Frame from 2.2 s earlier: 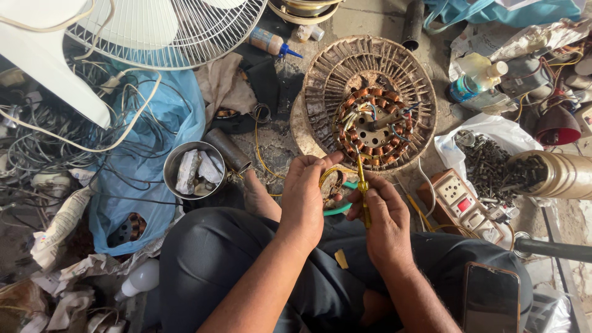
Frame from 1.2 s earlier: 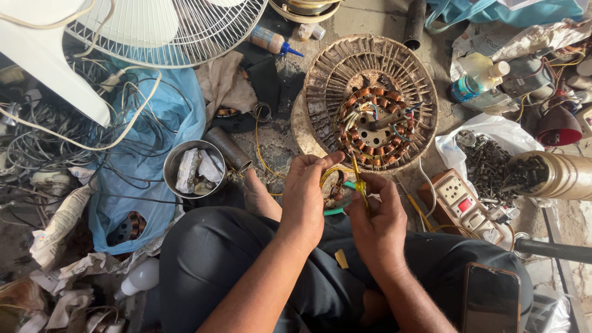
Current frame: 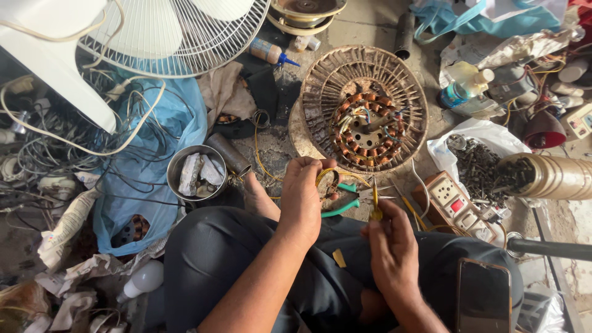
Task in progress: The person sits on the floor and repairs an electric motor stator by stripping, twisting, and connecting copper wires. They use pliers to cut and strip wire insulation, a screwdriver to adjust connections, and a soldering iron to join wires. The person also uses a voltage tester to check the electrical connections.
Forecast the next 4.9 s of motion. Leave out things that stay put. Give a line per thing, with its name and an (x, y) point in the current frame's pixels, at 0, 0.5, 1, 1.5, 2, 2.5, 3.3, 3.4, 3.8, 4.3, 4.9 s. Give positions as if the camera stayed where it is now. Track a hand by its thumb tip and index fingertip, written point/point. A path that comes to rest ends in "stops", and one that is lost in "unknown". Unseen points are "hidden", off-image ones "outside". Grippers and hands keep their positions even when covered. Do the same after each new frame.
yellow tester screwdriver: (376, 208) (387, 260) (378, 215) (360, 207) (358, 205) (368, 207) (377, 183) (379, 185) (372, 191) (384, 209) (373, 213)
small round yellow flux tin: (327, 182) (307, 200) (295, 206) (322, 201) (323, 198) (324, 196) (336, 198) (337, 194) (342, 189) (339, 185) (334, 174)
left hand: (314, 164)/(317, 164) (314, 179)/(310, 179) (313, 196)/(310, 193) (335, 183)/(330, 182) (336, 180)/(334, 180) (336, 178)/(334, 178) (348, 188)/(346, 182) (353, 184)/(353, 176) (359, 175)/(362, 172) (348, 168)/(343, 168) (352, 172)/(345, 149)
right hand: (374, 224)/(376, 203) (399, 261)/(388, 245) (374, 229)/(379, 214) (354, 213)/(362, 197) (352, 212)/(360, 196) (364, 211)/(369, 198) (362, 182)/(369, 166) (370, 177)/(374, 164) (373, 175)/(374, 164) (397, 194)/(376, 180) (378, 198)/(367, 191)

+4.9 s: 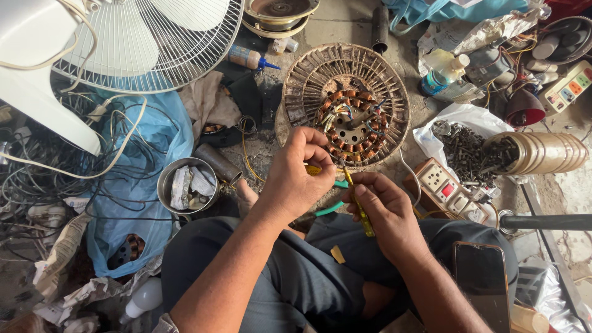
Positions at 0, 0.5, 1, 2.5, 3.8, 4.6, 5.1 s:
yellow tester screwdriver: (358, 203) (350, 190) (355, 191) hidden (305, 173) (344, 198) (329, 211)
small round yellow flux tin: (314, 169) (313, 172) (311, 173) (246, 129) (289, 194) (296, 203) (296, 203)
left hand: (331, 165)/(321, 143) (328, 169)/(323, 140) (323, 170)/(320, 140) (226, 111)/(223, 105) (239, 118)/(228, 112) (279, 110)/(268, 99) (313, 162)/(305, 156)
right hand: (361, 188)/(350, 182) (356, 192)/(349, 184) (352, 197)/(352, 182) (262, 199)/(264, 194) (297, 187)/(303, 181) (349, 229)/(351, 209) (468, 252)/(467, 240)

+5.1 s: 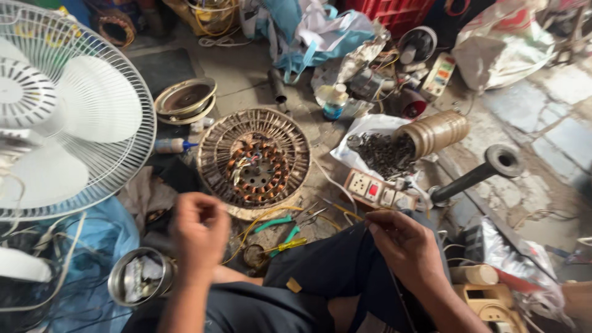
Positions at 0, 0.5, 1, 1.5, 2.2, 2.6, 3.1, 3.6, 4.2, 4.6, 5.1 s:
coil of solder wire: (177, 190) (177, 190) (177, 190) (177, 190) (158, 200) (191, 215) (204, 229) (199, 165) (202, 162) stops
short piece of solder wire: hidden (294, 270) (284, 277) (205, 248) (96, 208) (160, 211) (188, 217) hidden hidden hidden hidden
left hand: (222, 206)/(212, 204) (291, 279)/(288, 277) (282, 285)/(274, 267) (166, 238)/(157, 240) (102, 216)/(97, 218) (160, 215)/(158, 216) (183, 218)/(185, 219) (183, 158)/(182, 162) (185, 155)/(182, 157) (199, 145)/(195, 146) (101, 145)/(97, 148)
right hand: (371, 227)/(369, 218) (296, 278)/(292, 272) (297, 276)/(297, 285) (233, 241)/(229, 228) (161, 196)/(165, 189) (193, 216)/(195, 196) (222, 233)/(221, 231) (222, 201)/(225, 188) (203, 174)/(220, 174) (272, 237)/(281, 222) (345, 139)/(352, 132)

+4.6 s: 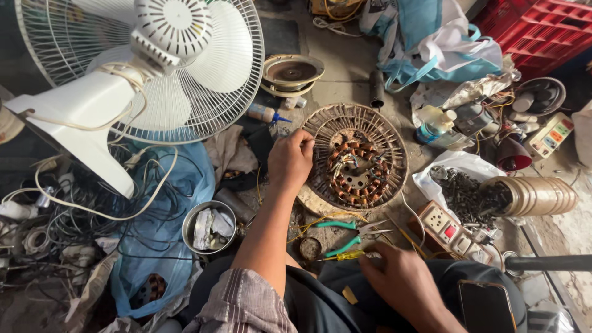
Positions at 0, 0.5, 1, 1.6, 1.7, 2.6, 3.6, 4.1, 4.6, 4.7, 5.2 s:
soldering iron: hidden hidden (395, 130) (430, 171) (467, 168) (361, 209) stops
left hand: (312, 141)/(308, 140) (247, 114)/(241, 116) (281, 115)/(277, 114) (284, 120)/(280, 121) (280, 120)/(275, 121) (237, 98)/(236, 100) (240, 101)/(238, 102) stops
right hand: (361, 258)/(368, 245) (457, 186)/(463, 181) (388, 130)/(391, 127) (430, 162)/(431, 165) (469, 171)/(472, 170) (370, 228)/(376, 211) (369, 228)/(374, 212) (367, 226)/(371, 209) (370, 223)/(375, 213) (370, 223)/(375, 213) (366, 221)/(370, 212)

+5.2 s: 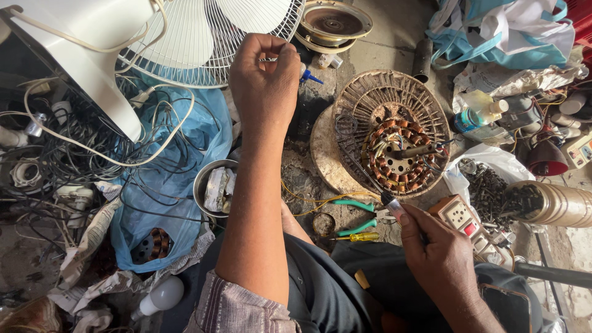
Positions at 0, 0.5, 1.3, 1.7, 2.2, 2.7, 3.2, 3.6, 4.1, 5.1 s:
short piece of solder wire: (268, 59) (269, 58) (267, 58) (266, 59) (267, 59) (267, 60) (268, 62) (270, 65) (276, 70) (360, 170)
soldering iron: (391, 203) (388, 205) (387, 207) (386, 207) (384, 207) (385, 208) (384, 210) (433, 251) (443, 254) (443, 249)
left hand: (289, 48)/(286, 50) (289, 46)/(285, 48) (287, 48)/(284, 50) (287, 48)/(285, 50) (288, 47)/(285, 50) (288, 50)/(285, 52) (289, 51)/(286, 52) (291, 57)/(288, 59) (297, 64)/(293, 65) (351, 165)/(351, 164)
right hand: (402, 217)/(405, 207) (407, 212)/(408, 236) (400, 235)/(405, 219) (400, 235)/(404, 218) (399, 236)/(403, 219) (399, 235)/(403, 218) (397, 236)/(401, 220) (448, 281)/(456, 255) (459, 285)/(468, 261) (463, 282)/(470, 257)

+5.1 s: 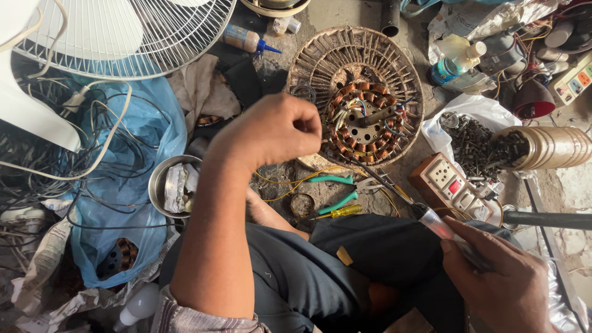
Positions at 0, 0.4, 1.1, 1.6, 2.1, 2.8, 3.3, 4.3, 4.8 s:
short piece of solder wire: (325, 144) (337, 154) (341, 152) (341, 152) (342, 152) (341, 153) (347, 151) (346, 157) (344, 157)
left hand: (314, 141)/(314, 139) (330, 158)/(329, 153) (333, 151)/(332, 147) (331, 153)/(331, 148) (332, 152)/(332, 150) (332, 152)/(332, 150) (336, 150)/(339, 148) (335, 150)/(334, 150) (332, 150)/(332, 152)
right hand: (447, 247)/(454, 220) (449, 244)/(454, 218) (455, 243)/(460, 219) (455, 244)/(460, 219) (456, 243)/(459, 220) (456, 241)/(461, 217) (461, 240)/(466, 213) (453, 241)/(456, 213) (450, 238)/(455, 211)

